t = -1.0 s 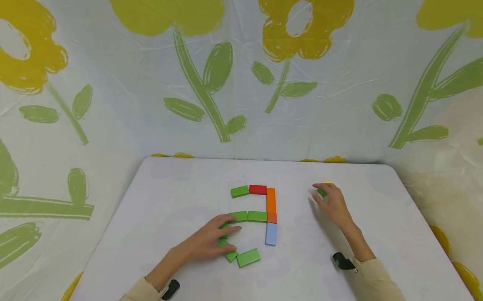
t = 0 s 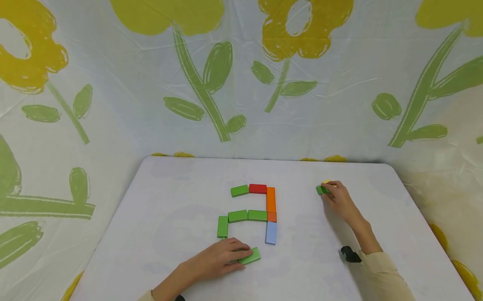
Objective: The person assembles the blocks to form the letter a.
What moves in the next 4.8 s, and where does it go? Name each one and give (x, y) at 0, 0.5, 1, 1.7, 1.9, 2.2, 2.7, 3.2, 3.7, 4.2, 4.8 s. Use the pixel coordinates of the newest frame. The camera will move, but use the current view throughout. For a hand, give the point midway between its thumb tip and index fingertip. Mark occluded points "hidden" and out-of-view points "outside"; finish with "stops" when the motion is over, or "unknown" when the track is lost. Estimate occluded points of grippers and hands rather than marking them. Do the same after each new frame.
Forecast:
small green square block: (321, 190) (318, 195) (314, 203) (298, 223) (293, 231) (284, 242) (274, 255) (272, 255) (271, 254) stops
left hand: (250, 264) (250, 264) (250, 263) (250, 263) (250, 263) (250, 263) (250, 263) (238, 243) (230, 235) (231, 237) (249, 262)
right hand: (325, 191) (322, 197) (317, 204) (301, 225) (295, 233) (288, 243) (277, 253) stops

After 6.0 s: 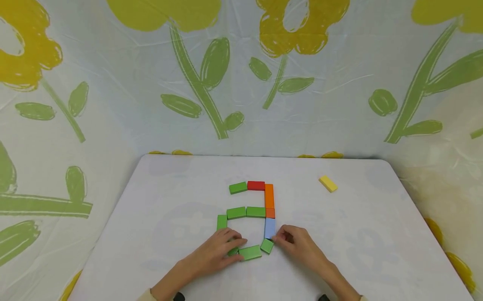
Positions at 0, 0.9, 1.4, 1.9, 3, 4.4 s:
yellow rectangular block: (328, 183) (328, 183) (328, 183) (328, 182) (319, 198) (294, 250)
left hand: (246, 253) (228, 226) stops
right hand: (275, 242) (305, 201) (321, 186) (331, 184) (325, 198) (297, 249)

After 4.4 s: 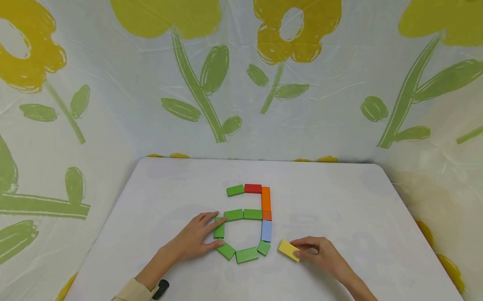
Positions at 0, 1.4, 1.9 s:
yellow rectangular block: (290, 251) (278, 256) (279, 257)
right hand: (293, 251) (282, 256) (287, 247)

